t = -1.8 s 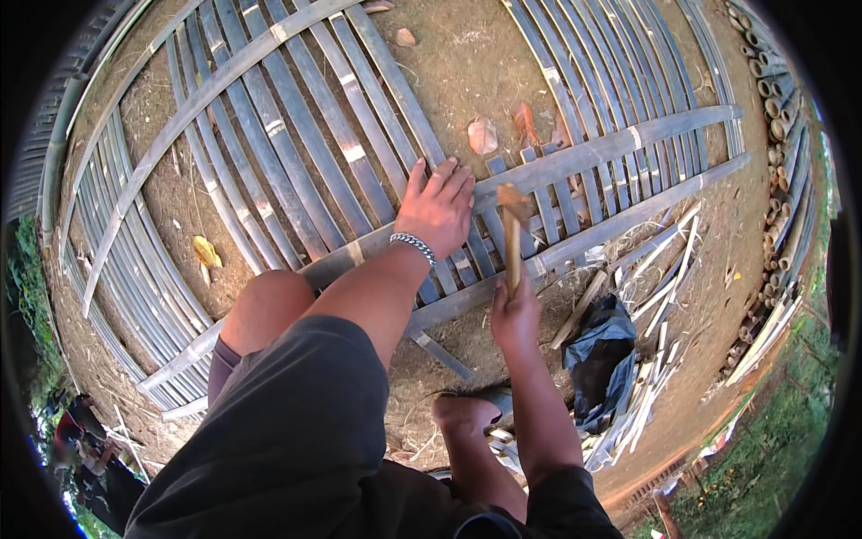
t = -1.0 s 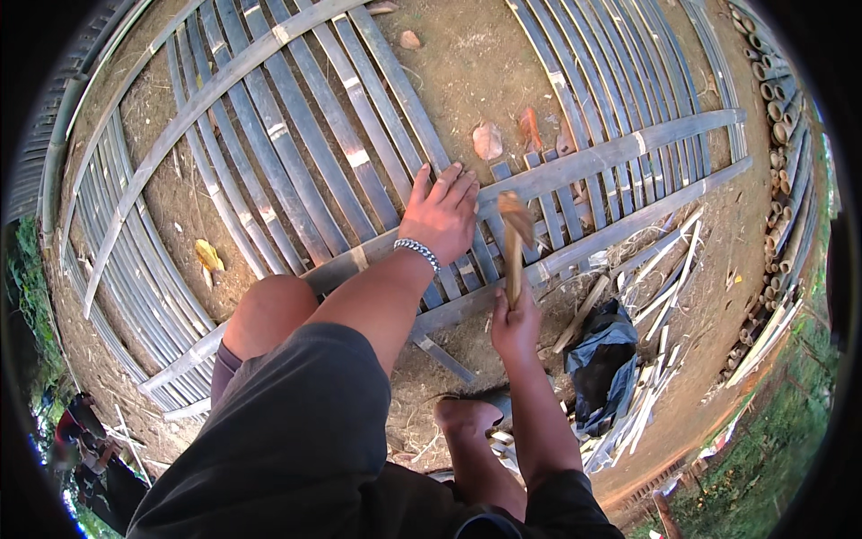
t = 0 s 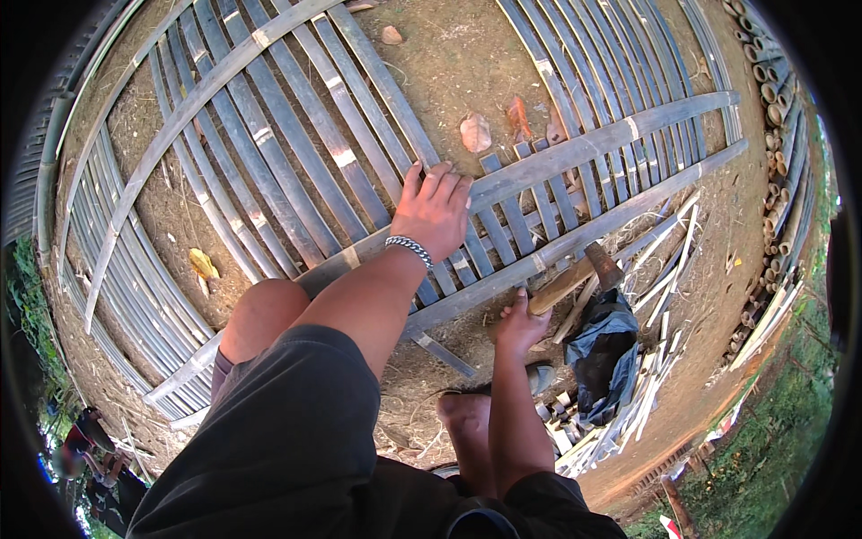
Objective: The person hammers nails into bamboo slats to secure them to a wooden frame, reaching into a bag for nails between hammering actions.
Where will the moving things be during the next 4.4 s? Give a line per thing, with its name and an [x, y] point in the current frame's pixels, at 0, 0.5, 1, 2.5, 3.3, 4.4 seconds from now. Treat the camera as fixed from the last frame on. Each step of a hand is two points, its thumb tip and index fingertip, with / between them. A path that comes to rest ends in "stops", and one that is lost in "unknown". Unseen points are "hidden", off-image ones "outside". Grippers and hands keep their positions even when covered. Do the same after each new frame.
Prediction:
wooden-handled hatchet hammer: [567, 282] [566, 280] [564, 279] [574, 284] [495, 236] [508, 228]
right hand: [520, 290]/[533, 294] [520, 290]/[532, 293] [519, 289]/[530, 293] [532, 299]/[542, 301] [500, 288]/[514, 257] [505, 278]/[520, 259]

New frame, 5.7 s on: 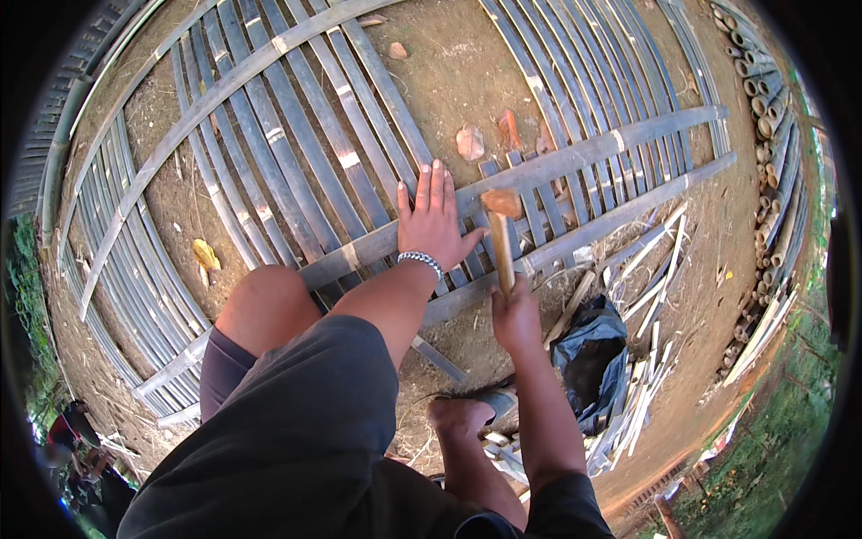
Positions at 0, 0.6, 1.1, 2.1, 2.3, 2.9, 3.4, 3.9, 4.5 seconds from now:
wooden-handled hatchet hammer: [501, 243] [535, 310] [521, 312] [520, 324] [520, 328] [539, 335] stops
small metal nail: hidden hidden hidden hidden hidden hidden [581, 333] [589, 350] [484, 338]
right hand: [496, 290]/[508, 285] [502, 333]/[506, 333] [493, 335]/[501, 335] [498, 340]/[526, 340] [495, 339]/[528, 341] [580, 331]/[579, 323] [581, 336]/[582, 336] [591, 351]/[593, 349] [486, 336]/[483, 336]

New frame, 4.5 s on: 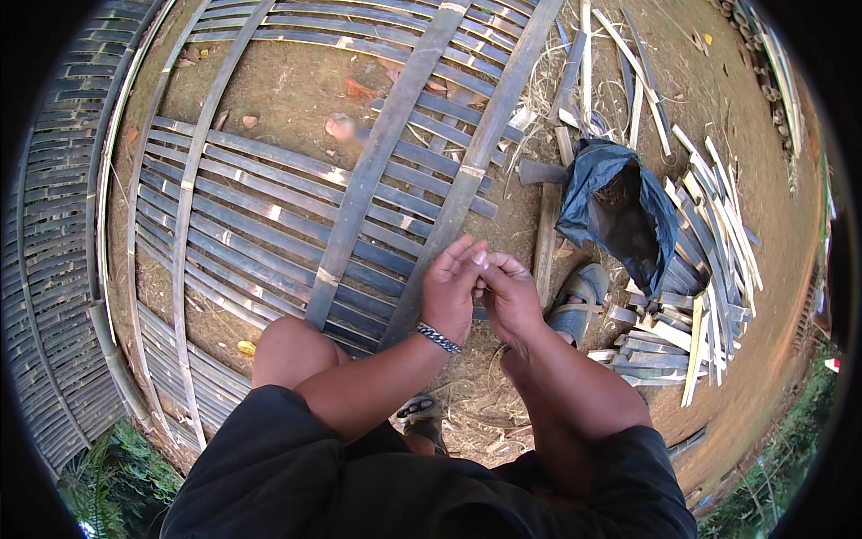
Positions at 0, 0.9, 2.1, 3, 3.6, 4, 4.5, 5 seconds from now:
small metal nail: [481, 264] [458, 197] [457, 196] hidden hidden hidden hidden hidden
small metal nail: hidden hidden hidden hidden [619, 193] [511, 256] [465, 205] [462, 202]
left hand: [475, 253]/[481, 244] [458, 201]/[456, 198] [455, 197]/[453, 195] [625, 178]/[619, 183] [611, 197]/[610, 185] [507, 252]/[506, 252] [461, 207]/[460, 204] [460, 204]/[456, 202]
right hand: [481, 261]/[480, 263] [494, 246]/[505, 223] [482, 230]/[492, 204] [606, 188]/[604, 184] [621, 198]/[617, 195] [535, 264]/[544, 239] [483, 226]/[494, 196] [484, 222]/[488, 202]

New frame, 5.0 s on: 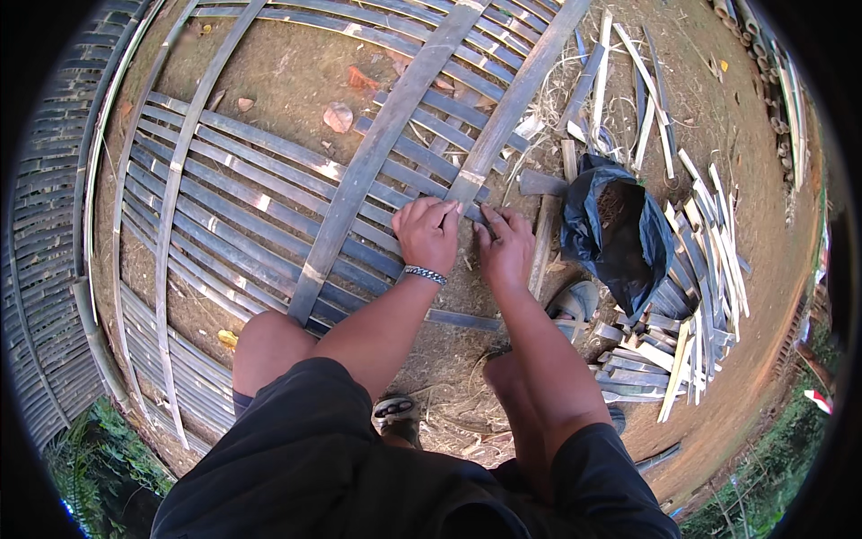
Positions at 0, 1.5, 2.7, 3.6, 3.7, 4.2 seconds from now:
wooden-handled hatchet hammer: [544, 234] [547, 230] [492, 243] [496, 233] [495, 232] [503, 242]
left hand: [457, 208]/[453, 206] [458, 209]/[456, 207] [457, 211]/[455, 210] [451, 218]/[433, 182] [451, 218]/[436, 182] [451, 215]/[443, 181]
right hand: [479, 228]/[485, 208] [530, 271]/[559, 251] [498, 286]/[507, 255] [498, 275]/[507, 252] [497, 275]/[506, 250] [497, 283]/[509, 264]

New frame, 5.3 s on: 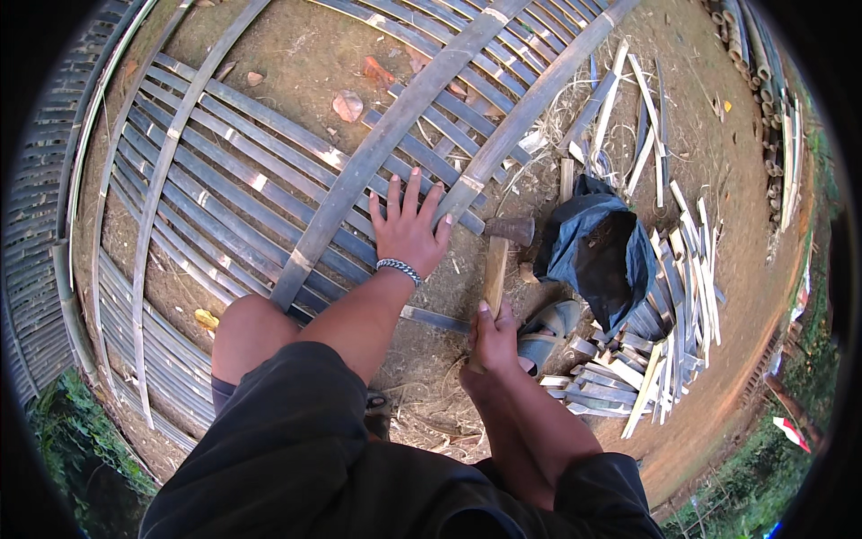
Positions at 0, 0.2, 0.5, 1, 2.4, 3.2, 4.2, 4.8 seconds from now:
wooden-handled hatchet hammer: [497, 269] [499, 264] [523, 250] [493, 245] [537, 283] [542, 241] stops
right hand: [481, 302]/[481, 305] [484, 300]/[488, 295] [496, 288]/[508, 261] [488, 291]/[498, 265] [486, 289]/[497, 271] [522, 272]/[535, 258] [467, 215]/[487, 197] [477, 216]/[501, 195]

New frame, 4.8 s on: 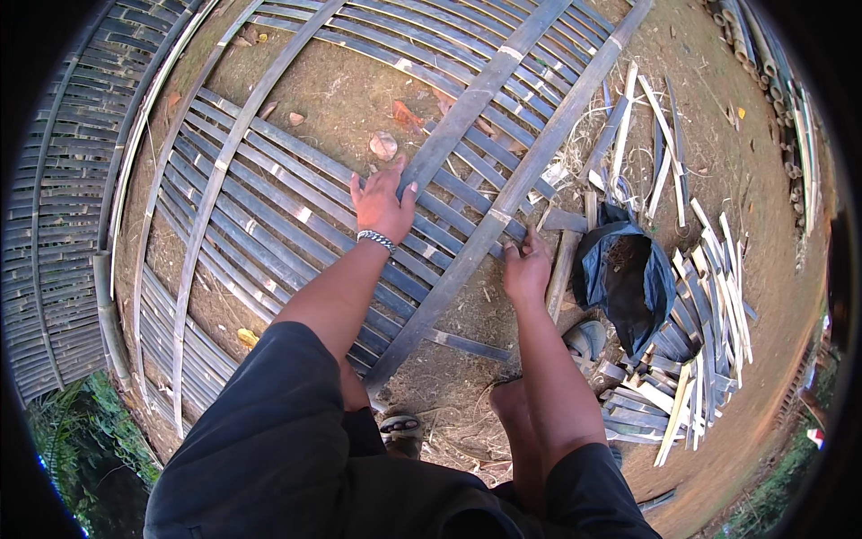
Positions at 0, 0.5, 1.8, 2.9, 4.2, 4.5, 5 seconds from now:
small metal nail: hidden hidden hidden hidden [602, 211] [532, 199] [426, 218]
left hand: [411, 187]/[400, 159] [415, 183]/[407, 162] [404, 186]/[396, 167] [409, 195]/[401, 174] [402, 198]/[395, 176] [401, 195]/[390, 171] [421, 223]/[425, 211]
right hand: [507, 247]/[529, 226] [507, 251]/[532, 230] [607, 296]/[609, 289] [624, 276]/[625, 279] [607, 212]/[599, 215] [534, 196]/[527, 201] [433, 215]/[426, 220]

